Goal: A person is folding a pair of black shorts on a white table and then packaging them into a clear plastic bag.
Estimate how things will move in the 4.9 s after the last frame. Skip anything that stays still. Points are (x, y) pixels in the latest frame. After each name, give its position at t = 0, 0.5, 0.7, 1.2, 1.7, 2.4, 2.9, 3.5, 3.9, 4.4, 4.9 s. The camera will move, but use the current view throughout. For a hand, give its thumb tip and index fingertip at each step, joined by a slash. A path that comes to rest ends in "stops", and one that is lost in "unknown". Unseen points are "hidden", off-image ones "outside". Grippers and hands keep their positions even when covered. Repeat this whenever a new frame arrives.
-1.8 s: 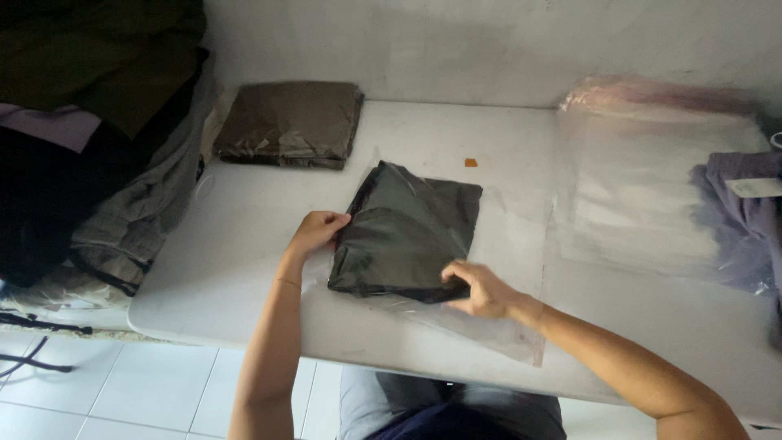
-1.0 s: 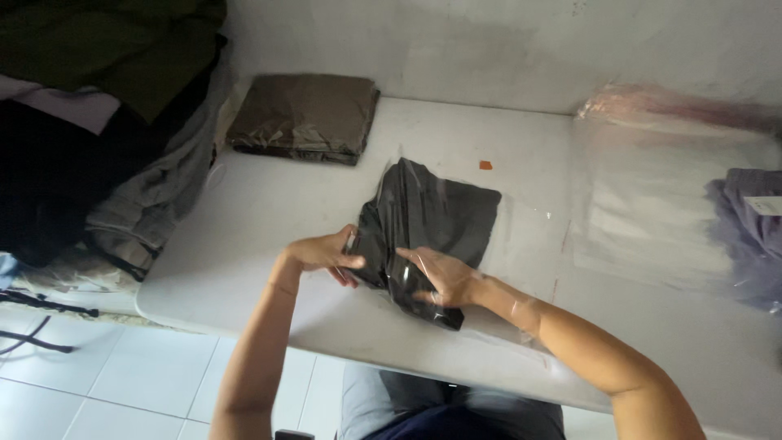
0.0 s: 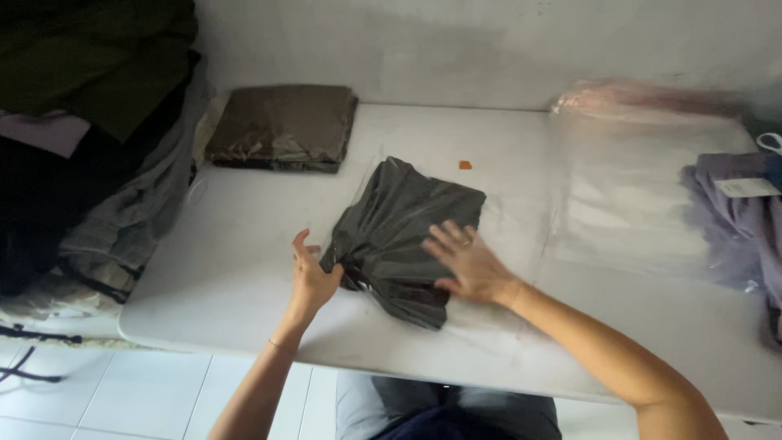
folded black shorts: (407, 240) (413, 242) (414, 241) (415, 229) (419, 226) (427, 219) (433, 214) (429, 228) (428, 232) (426, 232) (419, 238)
clear plastic bag: (434, 259) (430, 278) (430, 280) (432, 269) (438, 270) (454, 258) (464, 265) (463, 267) (458, 270) (457, 270) (446, 275)
left hand: (337, 267)/(306, 233) outside/(527, 400) (519, 415)/(507, 348) (472, 317)/(485, 293) (504, 272)/(508, 285) (513, 288)/(527, 289) (481, 246)/(474, 230) (346, 208)/(340, 208) (355, 216)/(335, 210) (355, 220)/(323, 196) (398, 237)/(389, 215)
right hand: (429, 285)/(421, 244) (452, 295)/(463, 251) (440, 287)/(462, 242) (456, 280)/(472, 244) (418, 195)/(442, 191) (425, 244)/(422, 212) (400, 255)/(400, 241) (379, 290)/(374, 247) (435, 306)/(403, 292) (428, 299)/(421, 258) (449, 274)/(446, 239)

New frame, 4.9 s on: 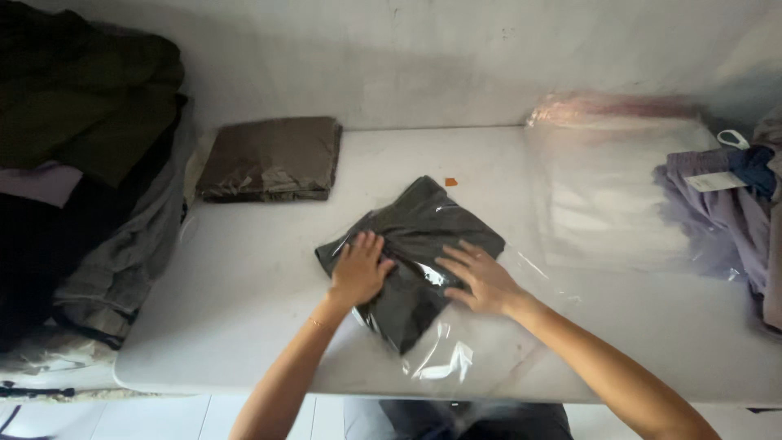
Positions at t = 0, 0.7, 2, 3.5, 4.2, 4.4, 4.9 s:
left hand: (390, 260)/(380, 240) (501, 354)/(516, 326) (496, 347)/(509, 339) outside/(535, 375) (427, 277)/(402, 240) (425, 291)/(406, 256) (310, 273)/(345, 262)
right hand: (443, 292)/(437, 258) (450, 273)/(469, 232) (357, 260)/(352, 236) (444, 305)/(436, 272) (459, 269)/(480, 232) (460, 276)/(477, 238) (542, 363)/(542, 333)

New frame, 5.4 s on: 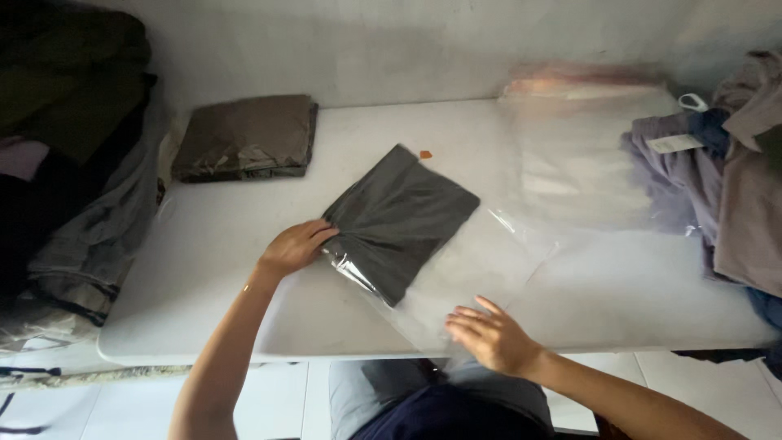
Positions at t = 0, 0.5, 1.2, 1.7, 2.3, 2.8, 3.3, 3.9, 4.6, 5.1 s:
folded black shorts: (400, 222) (387, 242) (401, 243) (393, 232) (372, 223) (372, 223) (372, 223) (371, 218) (383, 236) (406, 260)
clear plastic bag: (436, 254) (462, 246) (451, 249) (435, 249) (411, 251) (405, 246) (400, 247) (404, 251) (418, 268) (448, 281)
left hand: (320, 249)/(336, 230) (323, 160)/(317, 137) (367, 183)/(335, 163) (399, 311)/(406, 278) (484, 286)/(478, 278) (477, 260)/(475, 254) (488, 261)/(488, 254) (377, 232)/(353, 209) (426, 259)/(407, 225) (398, 174)/(388, 186)
right hand: (457, 338)/(448, 329) (552, 155)/(537, 172) (530, 195)/(533, 193) (532, 236)/(535, 238) (514, 258)/(511, 256) (477, 271)/(475, 264) (418, 250)/(409, 224) (385, 213)/(383, 190) (398, 221)/(397, 206) (408, 212)/(425, 194)

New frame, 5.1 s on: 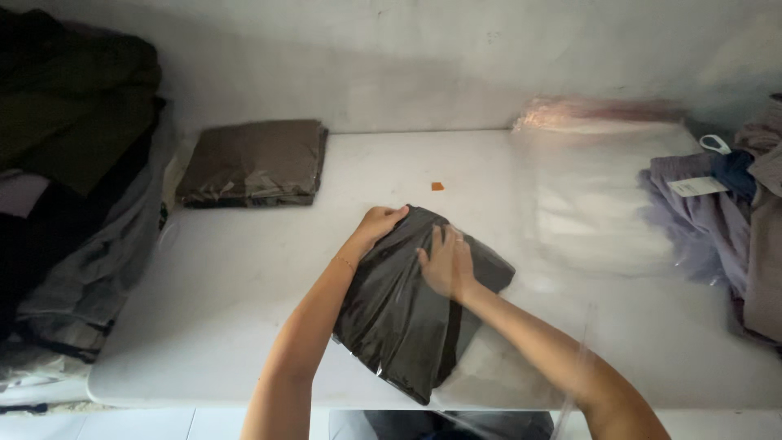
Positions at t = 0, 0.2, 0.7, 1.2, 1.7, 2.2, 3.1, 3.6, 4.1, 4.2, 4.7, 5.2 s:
clear plastic bag: (458, 320) (460, 323) (461, 323) (454, 320) (454, 317) (453, 319) (448, 315) (440, 309) (436, 316) (440, 322) stops
left hand: (408, 207)/(397, 217) (404, 211)/(400, 212) (386, 214)/(381, 210) (391, 214)/(380, 208) (387, 214)/(384, 201) (405, 207)/(402, 206) (425, 250)/(418, 229) (438, 348)/(424, 299) (442, 369)/(429, 305) (428, 367)/(412, 297) (472, 436)/(486, 360) (401, 348)/(402, 330)
right hand: (419, 250)/(437, 230) (405, 258)/(426, 229) (406, 253)/(426, 229) (390, 248)/(413, 220) (397, 252)/(408, 221) (412, 270)/(428, 233) (409, 265)/(407, 234) (392, 266)/(392, 227) (386, 253)/(394, 217) (399, 256)/(410, 223) (401, 267)/(413, 223) (413, 278)/(396, 250)

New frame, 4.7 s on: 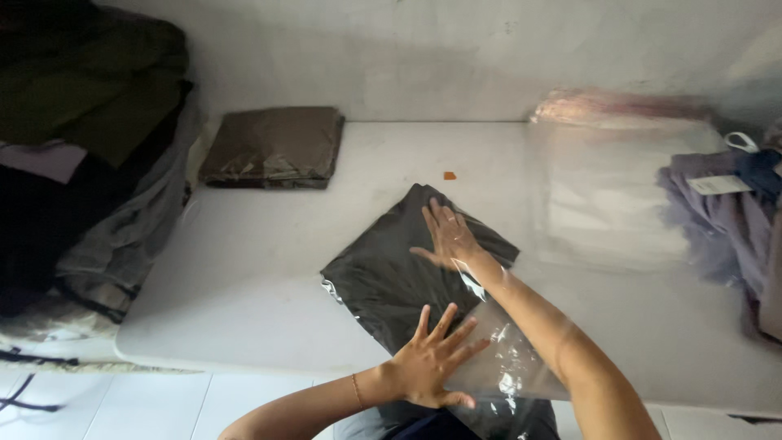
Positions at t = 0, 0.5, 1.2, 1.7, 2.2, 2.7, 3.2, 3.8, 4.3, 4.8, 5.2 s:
folded black shorts: (418, 271) (419, 266) (419, 274) (418, 269) (416, 268) (425, 274) (412, 272) (412, 254) (408, 249) (414, 274) (409, 276)
clear plastic bag: (447, 308) (449, 304) (455, 314) (440, 300) (437, 295) (460, 315) (441, 314) (426, 302) (422, 294) (376, 293) (374, 293)
left hand: (470, 407)/(488, 339) (407, 324)/(408, 306) (317, 275)/(320, 264) (314, 273)/(318, 265) (308, 269)/(297, 259) (329, 275)/(320, 267) (529, 357)/(540, 331) outside/(464, 434) (349, 284)/(333, 280) (321, 256)/(311, 264) (299, 368)/(299, 382)
right hand: (411, 249)/(425, 207) (422, 259)/(407, 232) (367, 317)/(355, 277) (347, 312)/(336, 270) (342, 306)/(316, 263) (379, 339)/(360, 300) (445, 320)/(443, 270) (470, 411)/(446, 366) (474, 256)/(488, 261) (533, 279)/(533, 276) (508, 296)/(510, 291)

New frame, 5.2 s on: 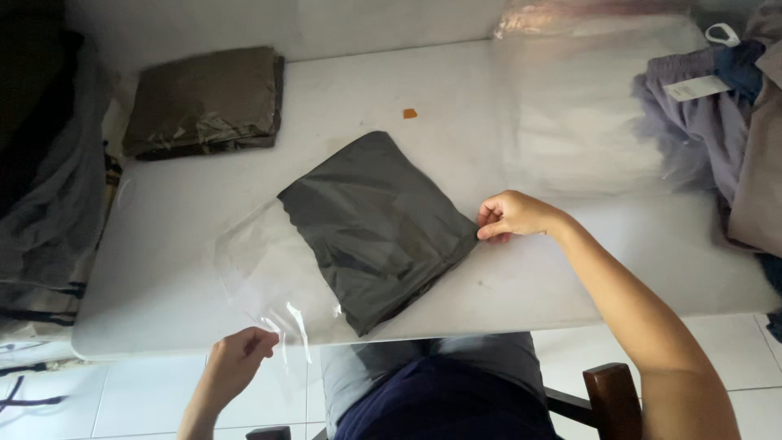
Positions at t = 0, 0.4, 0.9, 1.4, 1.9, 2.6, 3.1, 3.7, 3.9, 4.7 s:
folded black shorts: (375, 230) (377, 230) (378, 228) (381, 228) (381, 222) (382, 224) (386, 220) (385, 225) (393, 226) (393, 233)
clear plastic bag: (338, 254) (334, 257) (340, 252) (351, 243) (358, 240) (360, 242) (366, 234) (361, 242) (366, 246) (359, 268)
left hand: (272, 342)/(275, 354) (255, 308)/(235, 305) (219, 307)/(247, 285) (320, 297)/(367, 294) (400, 287)/(432, 250) (453, 253)/(466, 236) (467, 245)/(477, 230) (461, 243)/(477, 232) (463, 267)/(489, 237) (352, 226)/(345, 202)
right hand: (480, 237)/(482, 232) (485, 241)/(485, 237) (484, 244)/(485, 237) (484, 242)/(485, 242) (484, 241)/(483, 238) (491, 232)/(490, 230) (490, 233)/(489, 231) (495, 228)/(491, 225) (497, 227)/(492, 222) (475, 222)/(488, 216)

